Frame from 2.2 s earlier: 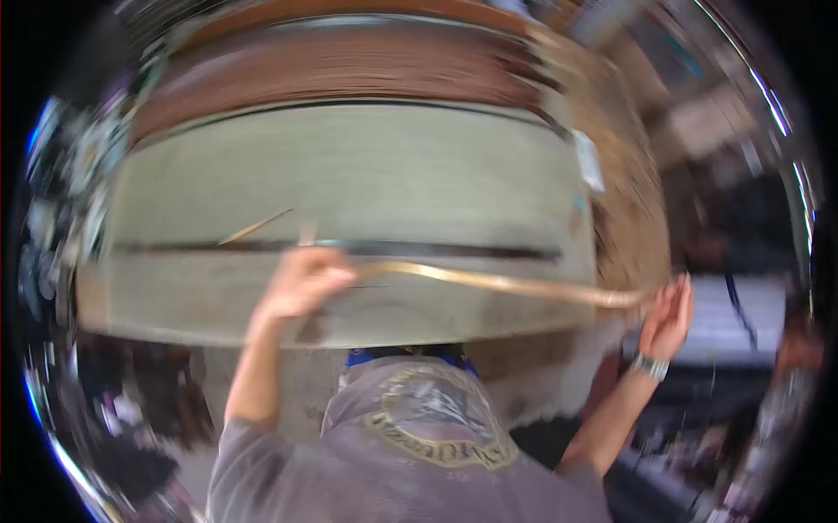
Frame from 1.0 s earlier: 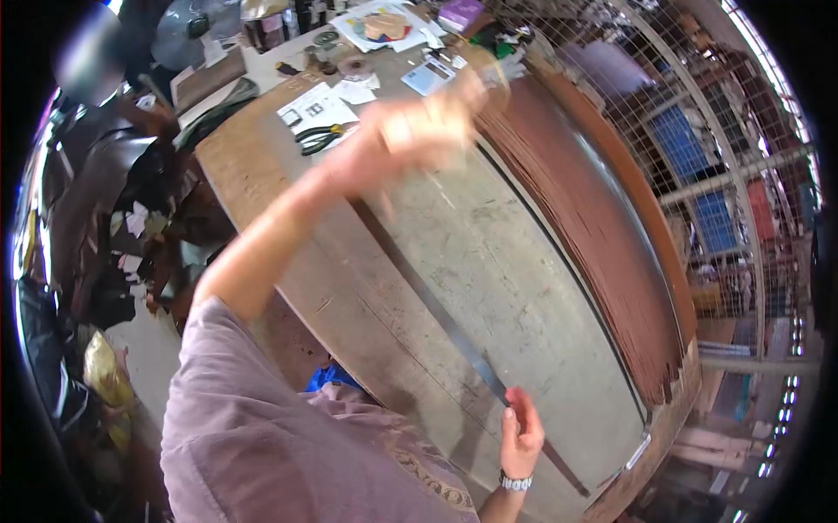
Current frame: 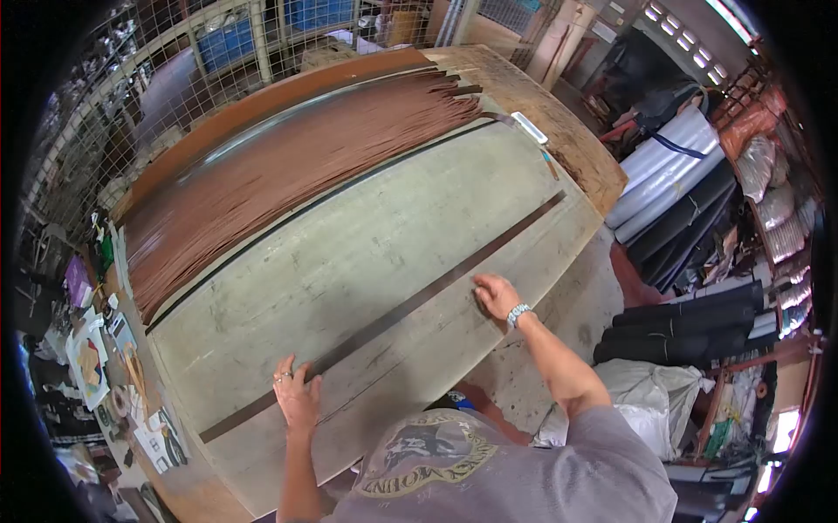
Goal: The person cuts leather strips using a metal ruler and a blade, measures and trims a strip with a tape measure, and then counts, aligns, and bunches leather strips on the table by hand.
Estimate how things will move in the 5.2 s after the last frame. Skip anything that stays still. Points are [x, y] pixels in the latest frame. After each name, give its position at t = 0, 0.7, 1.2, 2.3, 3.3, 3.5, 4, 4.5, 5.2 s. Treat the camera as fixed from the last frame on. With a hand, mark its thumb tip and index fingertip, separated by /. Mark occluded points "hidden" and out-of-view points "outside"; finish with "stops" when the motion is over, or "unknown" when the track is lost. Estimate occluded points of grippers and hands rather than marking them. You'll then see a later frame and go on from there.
single dark brown leather strip: [397, 315] [389, 319] [365, 250] [381, 226] [247, 237] [243, 242] [338, 197] [342, 196] [400, 151]
left hand: [318, 382]/[307, 366] [315, 375]/[297, 386] [205, 341]/[198, 357] [358, 250]/[343, 244] [150, 316]/[141, 319] [149, 316]/[133, 319] [151, 322]/[144, 323] [141, 317]/[130, 316] [376, 165]/[355, 153]
right hand: [479, 290]/[475, 277] [489, 249]/[494, 238] [475, 172]/[492, 174] [467, 184]/[463, 177] [444, 134]/[445, 130] [449, 133]/[449, 130] [442, 133]/[447, 127] [443, 134]/[447, 124] [462, 127]/[463, 115]

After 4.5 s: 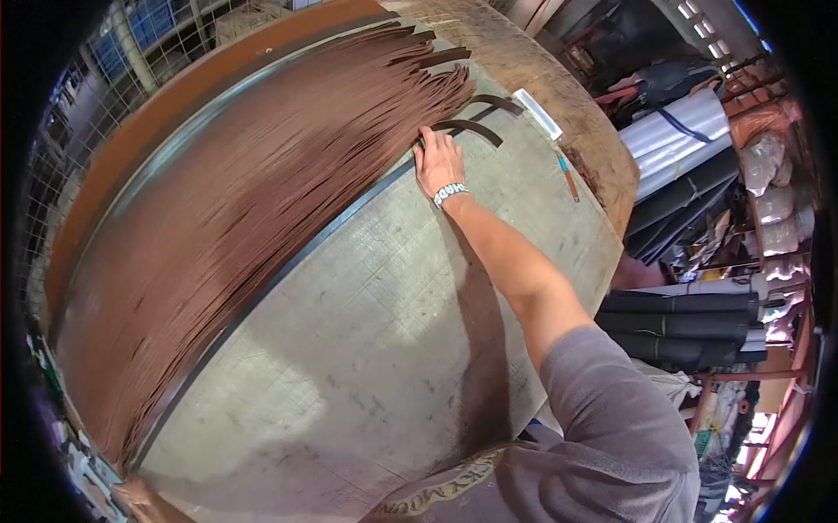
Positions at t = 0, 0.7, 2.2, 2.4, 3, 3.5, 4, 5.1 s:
single dark brown leather strip: [268, 275] [344, 203] [401, 161] [401, 157] [401, 163] [402, 161] [423, 160] [393, 211]
left hand: [117, 469]/[109, 472] [305, 242]/[264, 234] [411, 169]/[385, 142] [422, 138]/[398, 117] [421, 138]/[399, 116] [456, 135]/[436, 111] [473, 116]/[492, 122] [513, 150]/[524, 170]
right hand: [416, 148]/[423, 130] [447, 132]/[449, 109] [464, 124]/[462, 97] [466, 124]/[464, 96] [486, 91]/[483, 79] [491, 93]/[491, 92] [551, 123]/[548, 123] [480, 93]/[482, 91]

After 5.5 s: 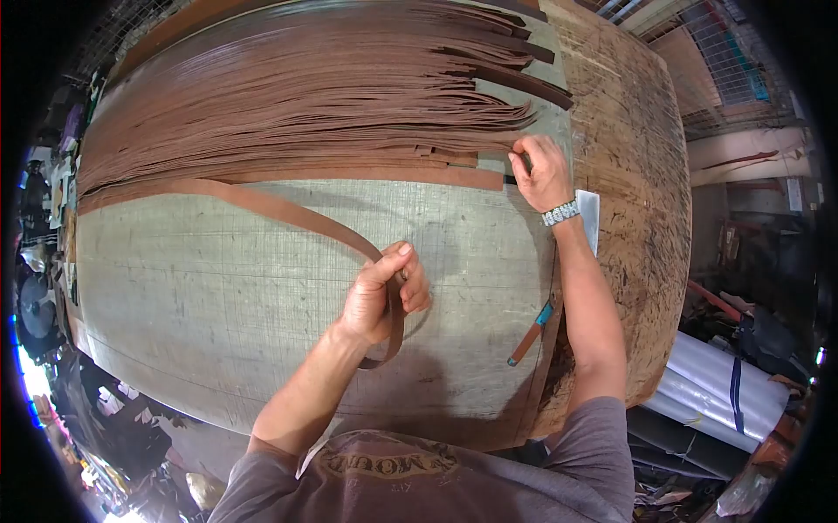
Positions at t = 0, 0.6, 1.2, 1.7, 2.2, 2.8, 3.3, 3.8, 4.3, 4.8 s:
left hand: [402, 242]/[409, 268] [409, 200]/[443, 204] [371, 188]/[388, 225] [371, 201]/[388, 235] [371, 205]/[387, 239] [375, 208]/[388, 242] [378, 210]/[391, 243] [385, 172]/[423, 176] [381, 199]/[400, 226] [381, 204]/[399, 228]
right hand: [517, 154]/[521, 151] [531, 175]/[536, 174] [528, 153]/[525, 139] [516, 136]/[516, 130] [512, 144]/[514, 134] [510, 136]/[511, 138] [504, 131]/[511, 132] [498, 249]/[501, 247] [516, 129]/[516, 117] [516, 136]/[516, 128]

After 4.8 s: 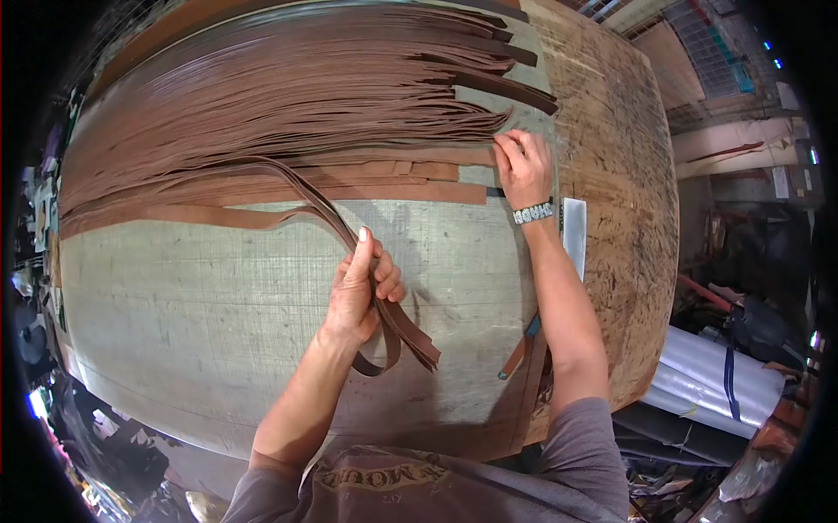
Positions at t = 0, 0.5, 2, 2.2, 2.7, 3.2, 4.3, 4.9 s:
single dark brown leather strip: [255, 220] [253, 220] [254, 218] [252, 219] [245, 219] [229, 220] hidden hidden
bunch of brown leather strips: [279, 170] [277, 170] [276, 170] [276, 170] [273, 168] [257, 166] [243, 169] [172, 196]
left hand: [358, 229]/[378, 253] [360, 228]/[379, 253] [362, 231]/[379, 253] [362, 230]/[379, 253] [364, 230]/[380, 255] [363, 232]/[379, 258] [379, 152]/[412, 168] [355, 183]/[394, 197]
right hand: [499, 146]/[498, 138] [497, 150]/[492, 135] [492, 143]/[489, 131] [493, 144]/[488, 131] [493, 143]/[480, 122] [476, 142]/[481, 126] [452, 256]/[462, 237] [364, 266]/[387, 205]

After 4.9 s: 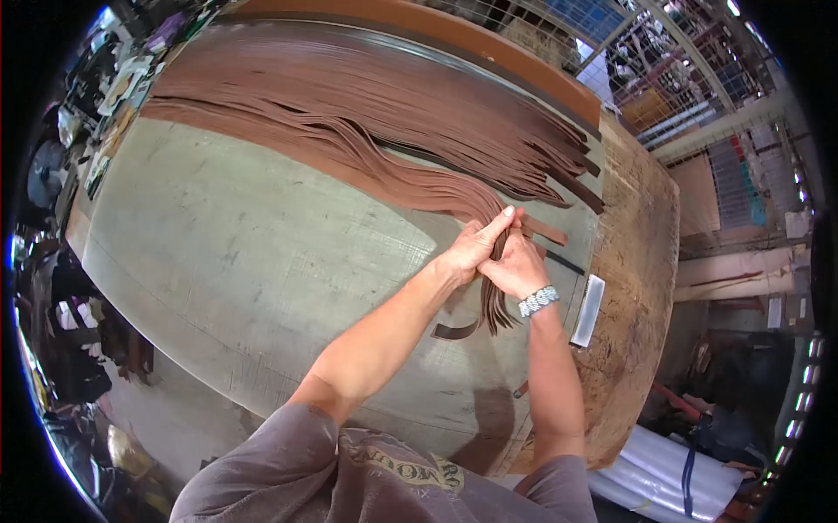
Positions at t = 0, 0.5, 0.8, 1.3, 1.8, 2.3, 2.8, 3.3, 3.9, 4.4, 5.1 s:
bunch of brown leather strips: [360, 144] [321, 149] [278, 129] [249, 96] [216, 100] [166, 239] [236, 305] [247, 321] [236, 322] [218, 317] [291, 322]
left hand: [510, 206]/[521, 224] [398, 138]/[411, 139] [317, 120]/[324, 116] [212, 84]/[227, 76] [158, 80]/[174, 70] [84, 151]/[89, 147] [112, 173]/[112, 182] [269, 363]/[273, 347] [154, 300]/[153, 284] [154, 310]/[152, 285] [206, 303]/[199, 274]
right hand: [486, 259]/[506, 230] [515, 231]/[533, 214] [532, 246]/[556, 234] [618, 251]/[640, 239] [675, 260]/[691, 255] [479, 382]/[499, 366] [395, 390]/[422, 403] [380, 393]/[415, 390] [387, 387]/[405, 383] [381, 376]/[409, 363] [409, 373]/[431, 373]

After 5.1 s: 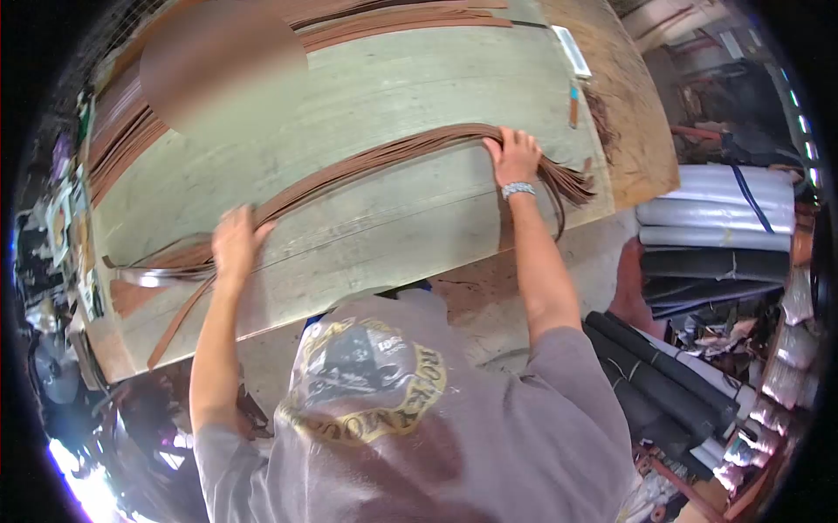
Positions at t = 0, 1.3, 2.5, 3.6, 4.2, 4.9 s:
bunch of brown leather strips: [367, 163] [209, 254] [177, 253] [125, 304] stops
left hand: [273, 226]/[248, 210] [181, 308]/[173, 301] [141, 318]/[132, 315] [128, 330]/[119, 328] [129, 328]/[120, 323] [122, 322]/[109, 306]
right hand: [488, 141]/[503, 130] [243, 242]/[219, 226] [228, 222]/[225, 204] [130, 323]/[125, 311] stops

